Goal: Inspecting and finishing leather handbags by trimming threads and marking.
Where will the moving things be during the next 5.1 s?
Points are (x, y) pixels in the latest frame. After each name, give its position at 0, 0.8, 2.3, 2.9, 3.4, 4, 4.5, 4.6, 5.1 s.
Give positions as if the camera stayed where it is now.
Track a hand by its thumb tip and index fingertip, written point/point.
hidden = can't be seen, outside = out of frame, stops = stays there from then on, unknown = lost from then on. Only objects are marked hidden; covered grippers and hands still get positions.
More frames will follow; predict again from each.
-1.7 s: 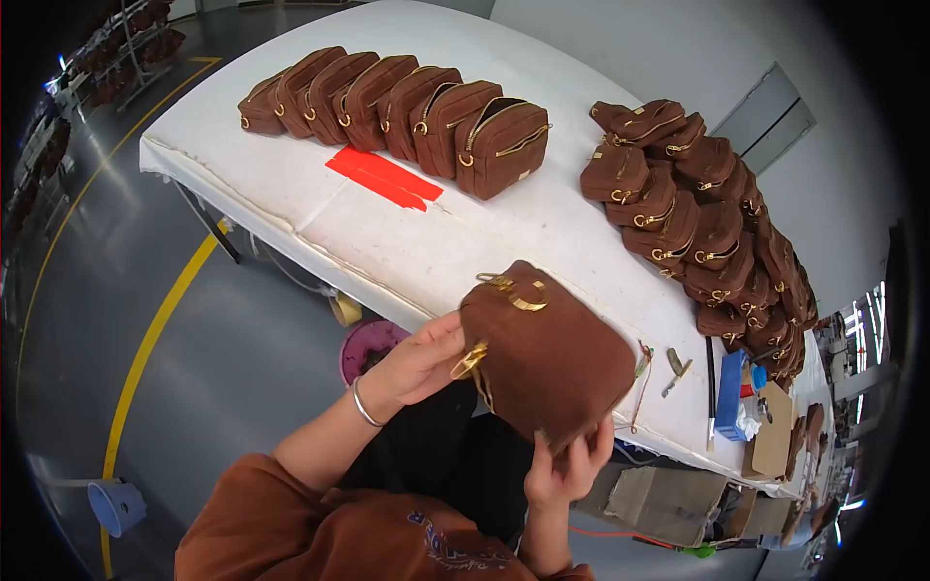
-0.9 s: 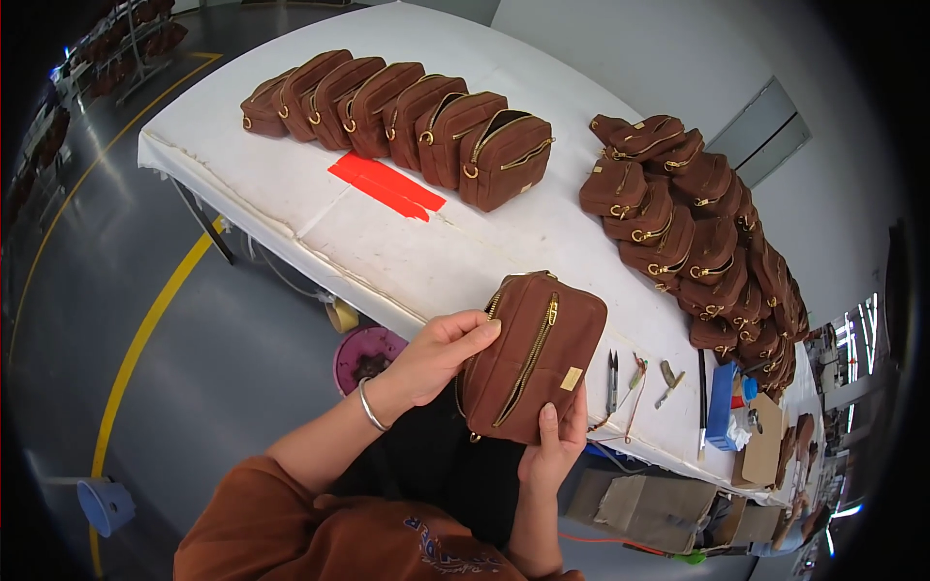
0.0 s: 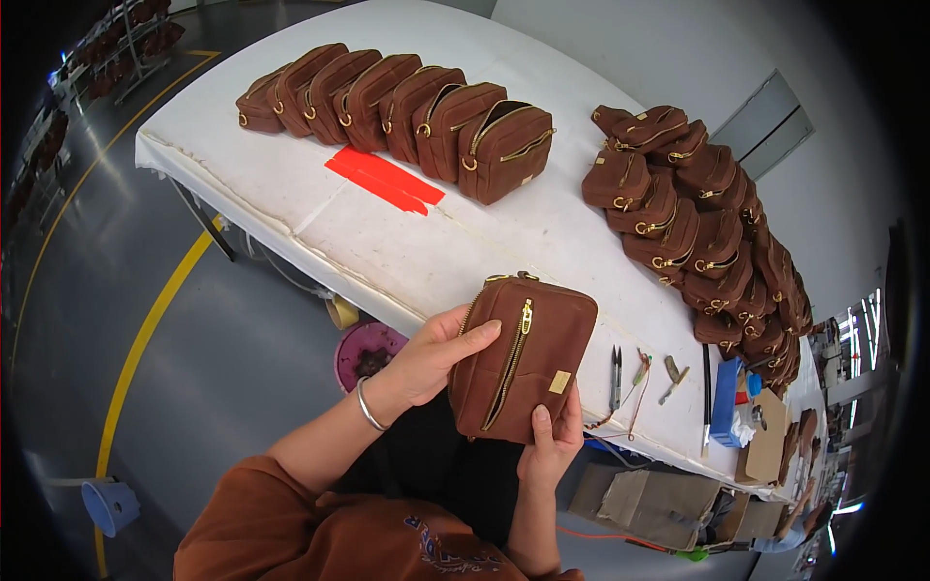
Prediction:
brown leather zip handbag: (525, 359) (501, 366) (523, 388) (512, 385) (479, 310) (486, 312) (473, 328) (474, 330) (512, 360)
green-capped needle tool on braided cord: (639, 372) (649, 369) (601, 442) (559, 453) (629, 386) (610, 346) stops
left hand: (494, 323)/(516, 308) (475, 319)/(487, 304) (521, 409)/(529, 378) (519, 398)/(525, 371) (424, 272)/(439, 258) (475, 341)/(492, 318) (504, 389)/(523, 362) (502, 392)/(521, 367) (516, 487)/(545, 454)
right hand: (539, 408)/(568, 374) (639, 375)/(643, 370) (549, 408)/(582, 412) (534, 391)/(549, 406) (592, 382)/(599, 373) (518, 406)/(507, 402) (542, 385)/(533, 375) (541, 382)/(533, 378) (583, 366)/(572, 357)

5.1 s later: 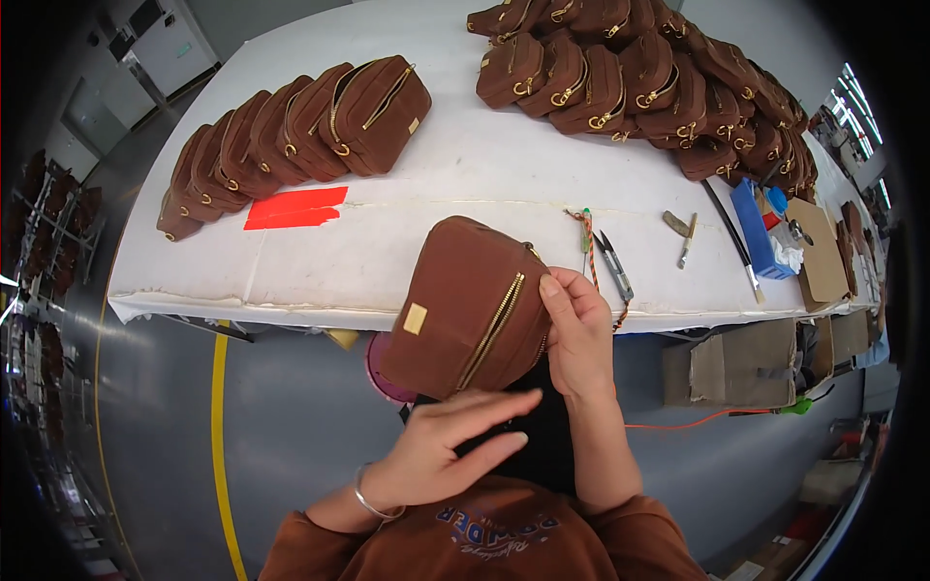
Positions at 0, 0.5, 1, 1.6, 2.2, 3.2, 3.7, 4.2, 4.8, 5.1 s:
brown leather zip handbag: (468, 308) (481, 405) (487, 420) (467, 422) (460, 439) (466, 451) (462, 453) (473, 457) (472, 457) (468, 444)
green-capped needle tool on braided cord: (586, 237) (586, 237) (586, 237) (586, 237) (612, 226) (555, 339) (545, 435) (572, 376) (564, 384) (613, 345)
left hand: (520, 443)/(535, 396) (490, 334)/(497, 313) (492, 343)/(479, 350) (469, 332)/(447, 360) (486, 343)/(480, 373) (497, 362)/(488, 391) (492, 366)/(485, 395) (510, 380)/(483, 410) (511, 380)/(496, 409) (491, 363)/(470, 390)
right hand: (547, 275)/(534, 270) (522, 328)/(511, 313) (524, 327)/(518, 321) (557, 284)/(555, 293) (592, 260)/(593, 248) (510, 372)/(516, 349) (499, 403)/(515, 407) (537, 391)/(557, 377) (517, 393)/(533, 377) (573, 341)/(587, 336)

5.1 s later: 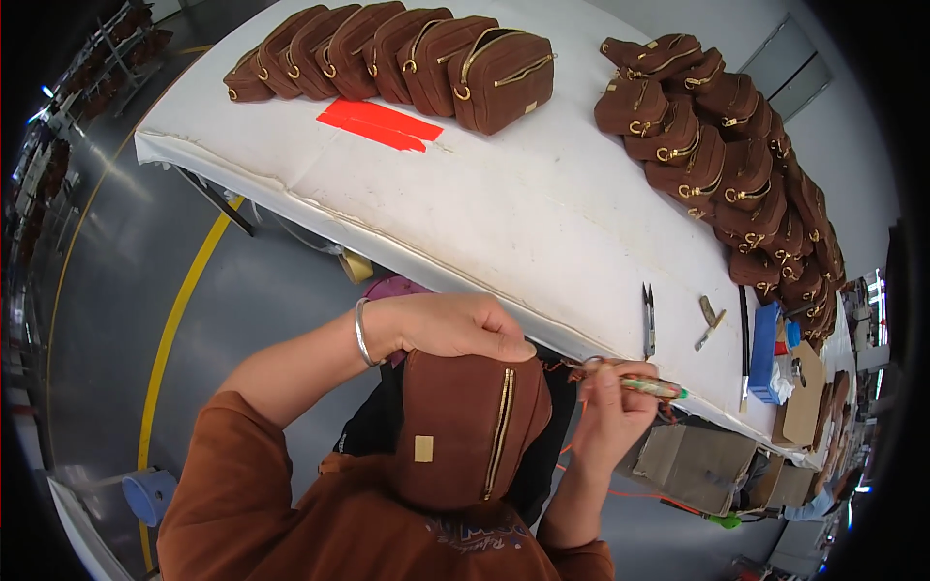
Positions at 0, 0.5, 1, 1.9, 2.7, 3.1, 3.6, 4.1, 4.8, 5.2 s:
brown leather zip handbag: (468, 426) (565, 95) (553, 93) (542, 88) (533, 87) stops
brown leather zip handbag: (631, 106) (631, 106) (631, 106) (626, 112) (631, 220) (583, 257) (555, 276) (515, 286) (495, 311) (500, 320)
green-capped needle tool on braided cord: (648, 386) (678, 311) (645, 231) (647, 238) stops
left hand: (526, 358)/(491, 375) (553, 99)/(536, 100) (538, 105)/(527, 91) (506, 96)/(492, 91) (553, 203)/(546, 192) (530, 263)/(521, 262) (383, 309)/(374, 311) (435, 283)/(436, 257) (478, 279)/(479, 270) (482, 308)/(481, 293)
right hand: (602, 369)/(614, 370) (648, 295)/(653, 293) (652, 240)/(661, 232) (646, 110)/(661, 114) (694, 253)/(699, 225) (651, 287)/(659, 257) (624, 302)/(627, 272) (579, 322)/(595, 273) (507, 327)/(534, 278) (492, 348)/(533, 280)

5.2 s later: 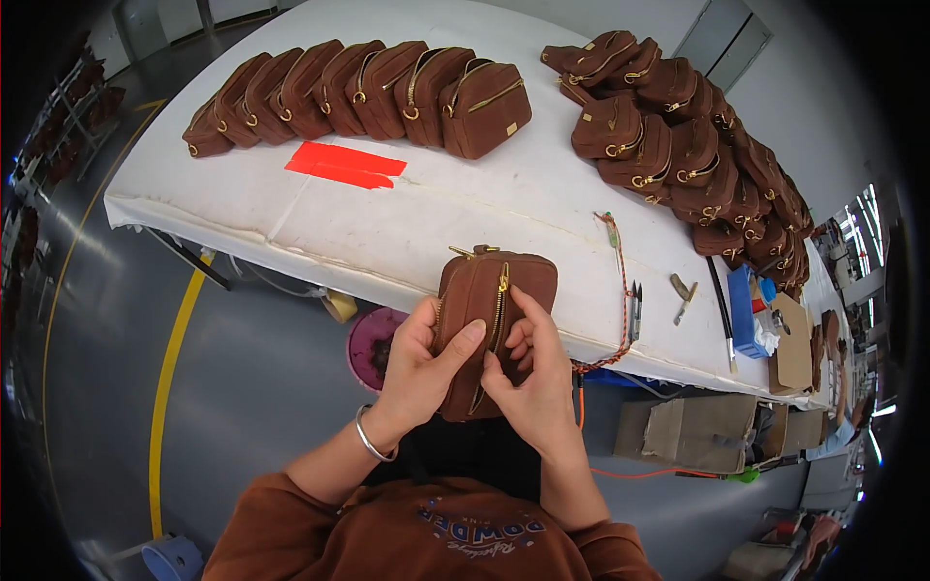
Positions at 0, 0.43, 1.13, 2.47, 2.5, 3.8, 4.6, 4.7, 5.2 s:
brown leather zip handbag: (494, 331) (493, 324) (499, 340) (517, 309) (517, 308) (522, 308) (527, 309) (526, 309) (526, 297)
left hand: (476, 324)/(472, 310) (478, 338)/(455, 319) (471, 315)/(473, 287) (498, 284)/(494, 269) (498, 283)/(494, 269) (499, 281)/(494, 271) (500, 249)/(493, 267) (496, 246)/(487, 267) (465, 291)/(468, 279)
right hand: (490, 358)/(517, 291) (492, 347)/(515, 295) (528, 311)/(527, 298) (516, 286)/(515, 277) (516, 286)/(515, 278) (518, 271)/(525, 261) (516, 283)/(530, 284) (517, 284)/(530, 284) (539, 271)/(542, 264)

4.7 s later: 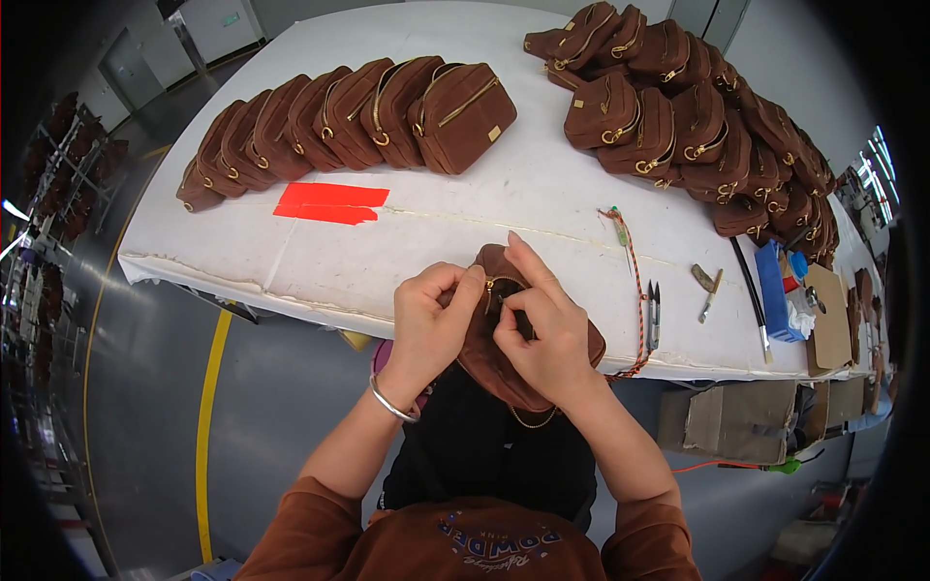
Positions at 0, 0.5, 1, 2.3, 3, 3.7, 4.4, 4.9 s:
brown leather zip handbag: (520, 337) (519, 325) (538, 306) (555, 318) (568, 315) (520, 257) (514, 265) (516, 265)
left hand: (480, 273)/(476, 295) (451, 326)/(455, 312) (487, 310)/(491, 274) (495, 343)/(502, 288) (501, 371)/(507, 282) (473, 324)/(467, 279) (433, 291)/(442, 304) (442, 300)/(443, 319)
right hand: (509, 310)/(520, 310) (530, 295)/(532, 286) (493, 400)/(497, 391) (512, 332)/(518, 323) (521, 333)/(521, 318) (711, 348)/(716, 343) (708, 359)/(711, 355) (681, 363)/(685, 362)

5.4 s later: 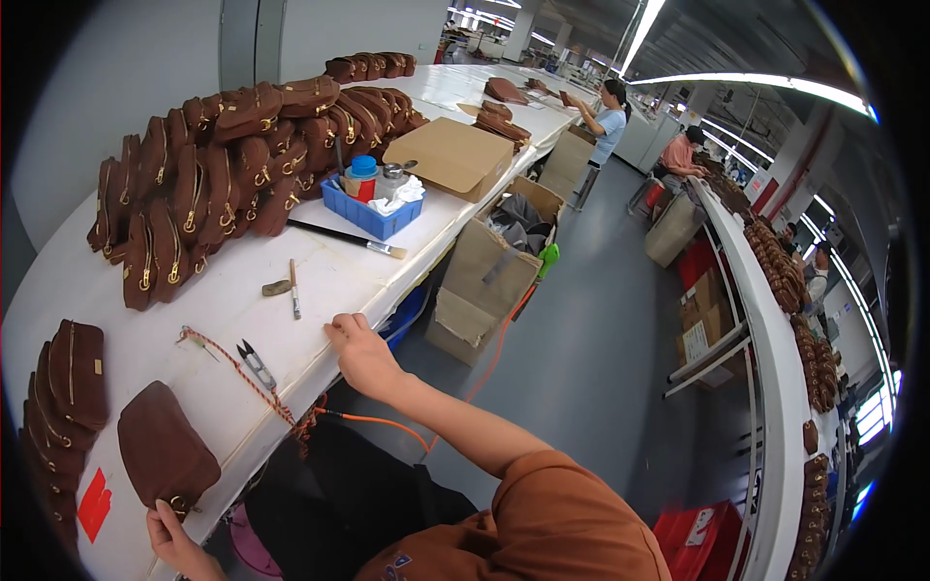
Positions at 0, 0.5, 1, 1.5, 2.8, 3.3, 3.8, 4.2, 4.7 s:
brown leather zip handbag: (166, 446) (173, 449) (164, 448) (163, 456) (158, 472) (175, 471) (193, 483) (212, 486) (192, 488)
left hand: (156, 499)/(172, 507) (148, 494)/(167, 505) (182, 479)/(180, 464) (172, 498)/(159, 466) (132, 489)/(148, 458) (155, 498)/(175, 475) (158, 495)/(165, 463) (201, 519)/(187, 478) (165, 523)/(158, 480)
right hand: (346, 350)/(334, 327) (207, 410)/(194, 379) (179, 398)/(170, 391) (167, 382)/(159, 392) (148, 403)/(145, 407) (181, 414)/(169, 408) (217, 450)/(202, 426) (213, 444)/(202, 410) (204, 462)/(188, 407)

